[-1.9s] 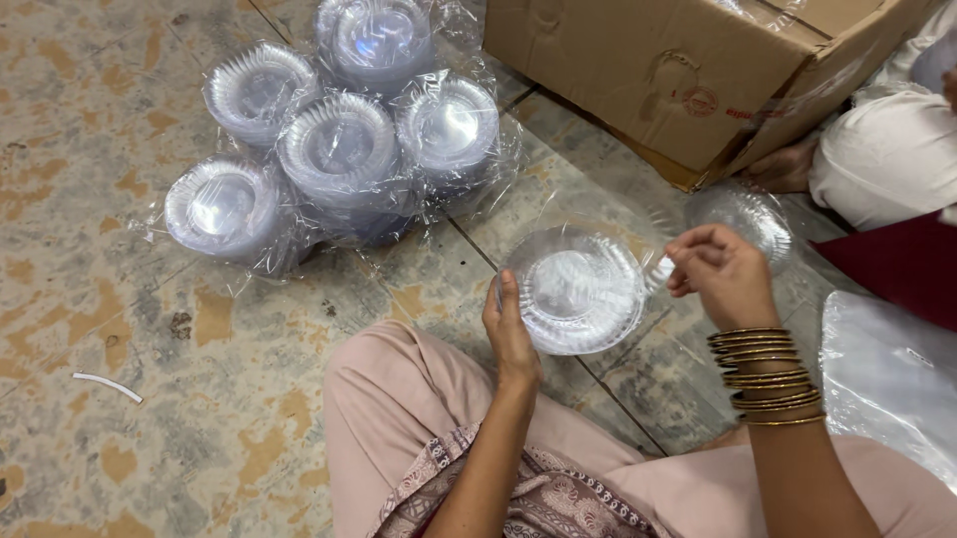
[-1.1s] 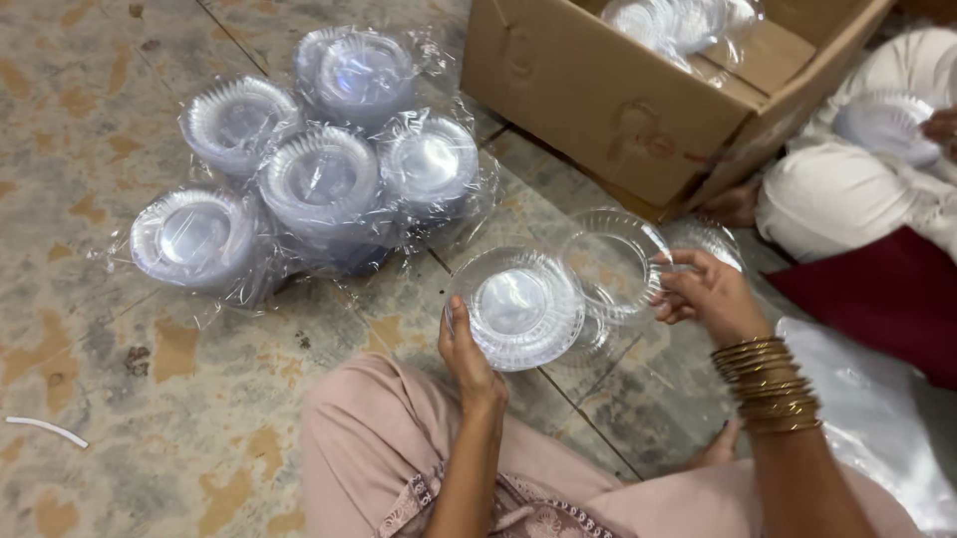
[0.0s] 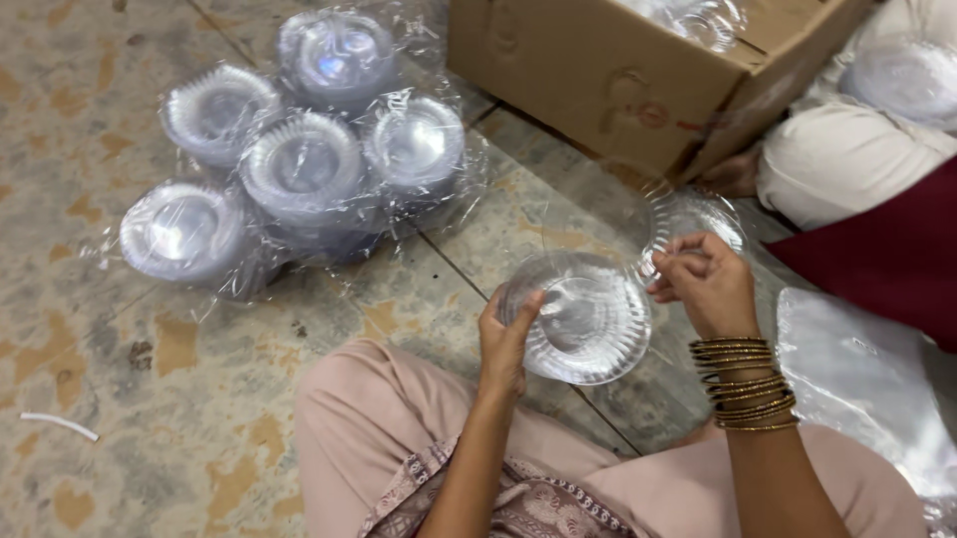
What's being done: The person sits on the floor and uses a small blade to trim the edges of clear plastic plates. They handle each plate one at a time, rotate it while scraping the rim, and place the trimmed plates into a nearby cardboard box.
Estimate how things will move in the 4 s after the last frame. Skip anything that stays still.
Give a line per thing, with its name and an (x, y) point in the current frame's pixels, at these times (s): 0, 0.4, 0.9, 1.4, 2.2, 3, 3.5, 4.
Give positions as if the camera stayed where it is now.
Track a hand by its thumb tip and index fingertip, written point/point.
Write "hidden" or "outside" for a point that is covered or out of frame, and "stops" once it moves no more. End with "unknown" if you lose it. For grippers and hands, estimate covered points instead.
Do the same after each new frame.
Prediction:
thick stack of clear plastic plates: (576, 318) (526, 296) (521, 294) (483, 282) (534, 297) (529, 294) (531, 291) (536, 294)
clear plastic plate: (613, 224) (633, 212) (634, 206) (614, 213) (553, 296) (582, 281) (567, 277) (567, 286)
left hand: (536, 294)/(530, 277) (488, 286)/(478, 272) (483, 282)/(476, 268) (446, 283)/(422, 275) (495, 280)/(487, 268) (507, 282)/(486, 263) stops
right hand: (659, 255)/(665, 250) (678, 250)/(682, 227) (663, 253)/(680, 230) (660, 255)/(662, 228) (592, 280)/(607, 274) (627, 257)/(640, 248) (625, 255)/(629, 236) (632, 260)/(635, 250)

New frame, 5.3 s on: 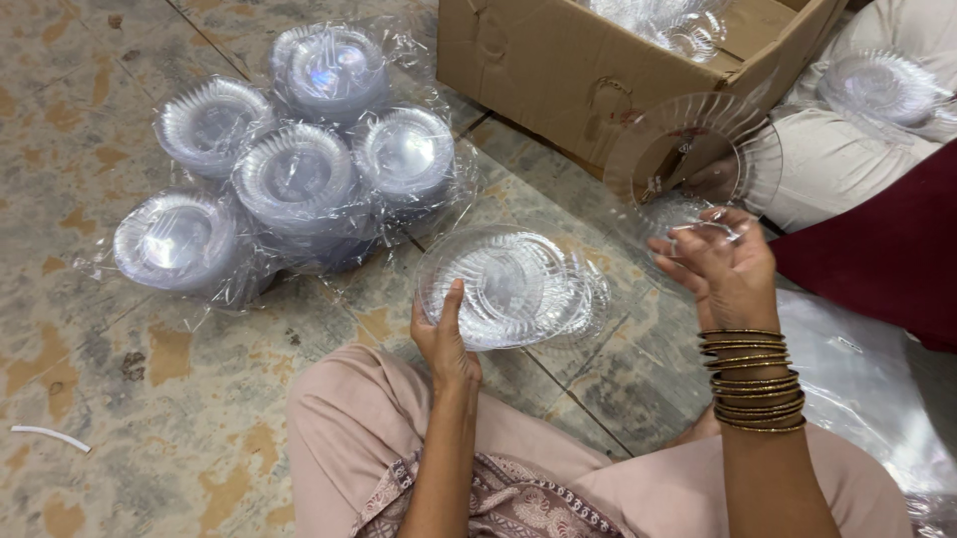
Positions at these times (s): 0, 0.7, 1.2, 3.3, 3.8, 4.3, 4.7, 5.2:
thick stack of clear plastic plates: (493, 288) (514, 296) (511, 296) hidden hidden (509, 275) (462, 297) (472, 300)
clear plastic plate: (692, 172) (555, 301) (636, 195) hidden hidden hidden (685, 311) (692, 240)
left hand: (459, 284)/(441, 269) (484, 284)/(466, 267) (466, 282)/(458, 268) unknown
right hand: (685, 240)/(705, 217) (608, 283)/(605, 266) (672, 235)/(687, 224) unknown

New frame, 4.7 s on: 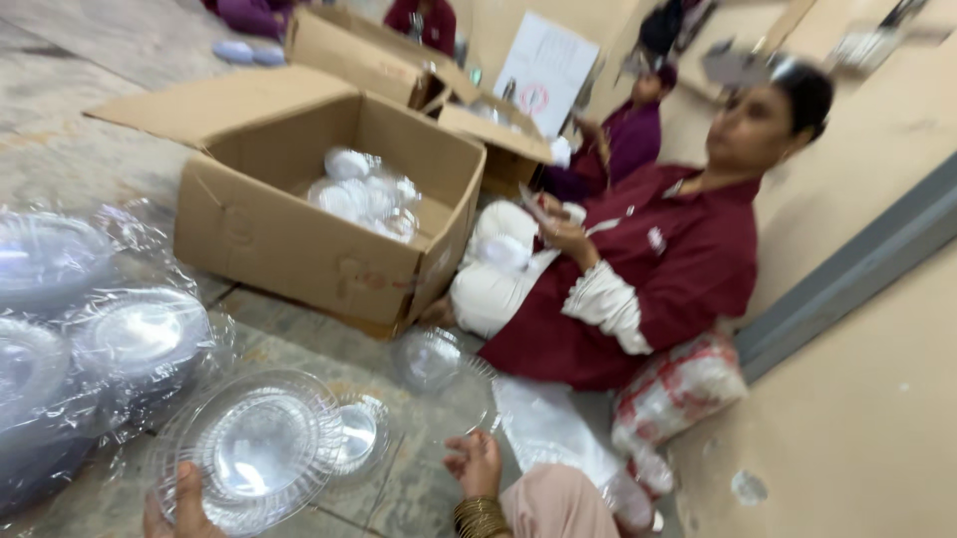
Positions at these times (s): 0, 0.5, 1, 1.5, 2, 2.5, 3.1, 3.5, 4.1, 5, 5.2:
thick stack of clear plastic plates: (254, 451) (266, 453) (272, 446) (242, 470) (239, 481) stops
clear plastic plate: (449, 400) (439, 351) (397, 394) hidden hidden hidden hidden hidden hidden hidden hidden
thin stack of clear plastic plates: (351, 435) (351, 435) (351, 435) (356, 431) (392, 378) (366, 405) (349, 386) (354, 386) (361, 385) (367, 403) (360, 407)
left hand: (189, 452)/(185, 444) (198, 476)/(200, 472) (209, 468)/(214, 460) (186, 499)/(184, 494) (215, 495)/outside (318, 417)/(320, 396) (320, 417)/(304, 396) (334, 420)/(303, 399) (335, 424)/(304, 403) (327, 423)/(300, 403) (313, 425)/(314, 421)
right hand: (472, 415)/(466, 412) (472, 349)/(468, 356) (421, 371)/(420, 377) (363, 432)/(384, 412) (410, 378)/(410, 365) (393, 395)/(390, 378) (417, 362)/(409, 363) (411, 366)/(419, 366) (423, 361)/(420, 358) (406, 383)/(400, 380) (376, 401)/(373, 391)

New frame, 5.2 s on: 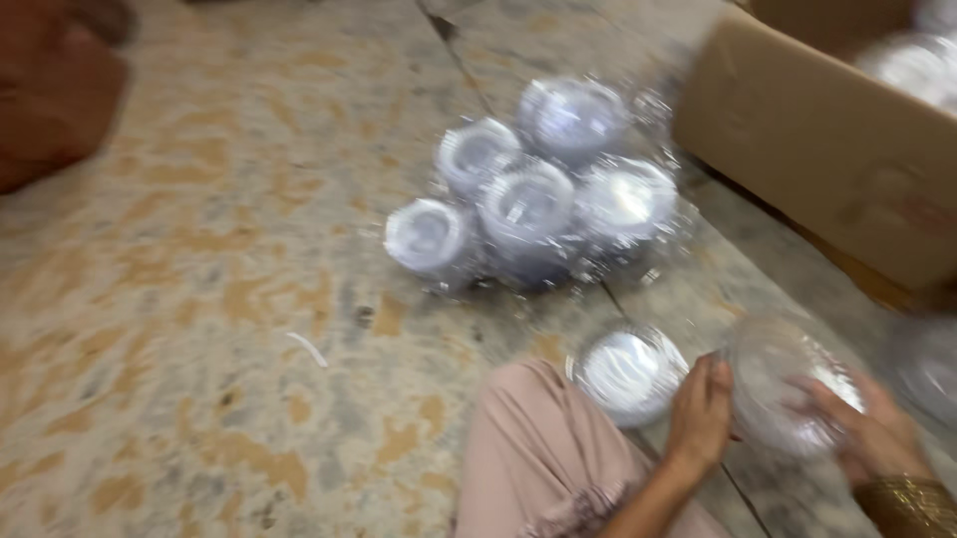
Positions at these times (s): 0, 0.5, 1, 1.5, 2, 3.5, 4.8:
thick stack of clear plastic plates: (628, 374) (628, 374) (656, 380) (696, 402) (729, 395) (707, 381) (640, 367)
thin stack of clear plastic plates: (788, 386) (797, 397) (845, 448) stops
clear plastic plate: hidden hidden hidden hidden hidden outside (831, 424)
left hand: (719, 368)/(723, 359) (719, 346)/(685, 308) (646, 356)/(591, 324) (677, 387)/(638, 341) (671, 363)/(700, 354) (667, 373)/(673, 361) (740, 404)/(728, 357)
right hand: (816, 382)/(818, 366) (826, 382)/(835, 358) (741, 386)/(755, 352) (709, 401)/(749, 359) (781, 393)/(797, 347) outside (815, 419)/(827, 387)

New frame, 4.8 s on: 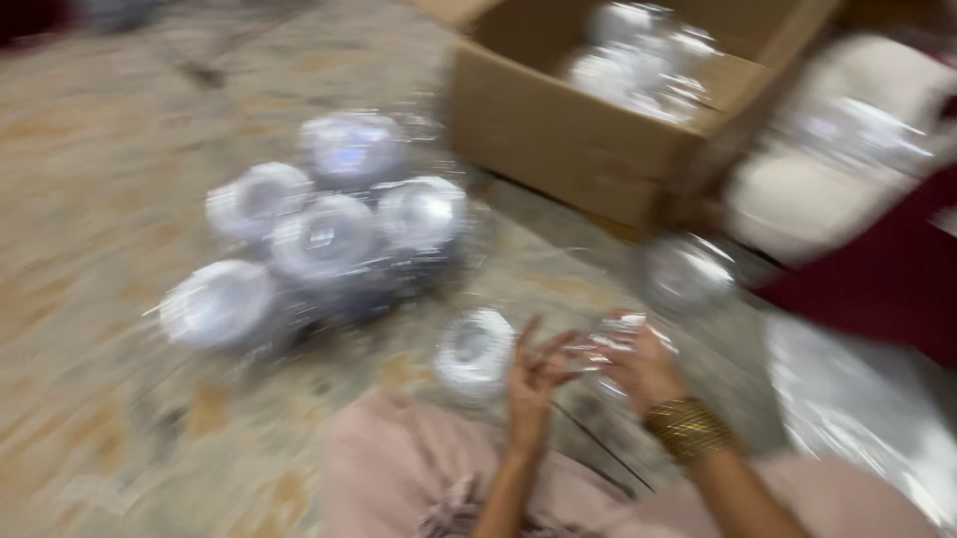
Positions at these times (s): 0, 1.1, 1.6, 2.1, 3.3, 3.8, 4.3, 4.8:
clear plastic plate: (616, 341) (650, 454) (639, 436) (611, 414) (606, 470) (591, 482) (581, 463) (560, 444)
small metal blade: hidden hidden hidden hidden (656, 404) (663, 427) (647, 407) hidden
left hand: (545, 349)/(533, 316) (619, 396)/(626, 388) (603, 381)/(604, 357) (576, 364)/(581, 356) (603, 410)/(622, 391) (587, 404)/(607, 387) (580, 403)/(598, 387) (561, 388)/(577, 371)

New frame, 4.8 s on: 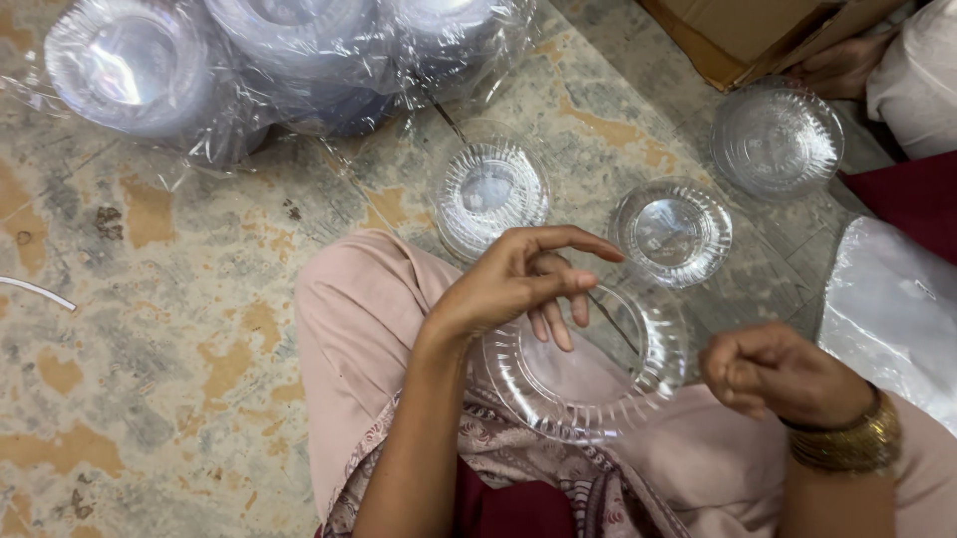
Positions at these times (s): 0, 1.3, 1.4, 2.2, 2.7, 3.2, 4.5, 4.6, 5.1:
clear plastic plate: (586, 347) (595, 306) (573, 265) (576, 247) (616, 204) (664, 235) (573, 216) (575, 223) (654, 191)
small metal blade: hidden (696, 287) (651, 335) (649, 341) (776, 225) (743, 220) (663, 207) (689, 195) (723, 175)
left hand: (606, 284)/(627, 261) (578, 231)/(591, 204) (554, 209)/(564, 181) (534, 200)/(542, 174) (539, 200)/(556, 166) (551, 200)/(565, 166) (512, 202)/(498, 201) (533, 206)/(521, 207) (586, 199)/(598, 174)
right hand: (731, 361)/(724, 386) (706, 305)/(689, 309) (681, 332)/(662, 336) (684, 325)/(667, 337) (768, 252)/(752, 250) (751, 247)/(736, 240) (685, 230)/(673, 225) (705, 221)/(686, 217) (731, 210)/(712, 204)

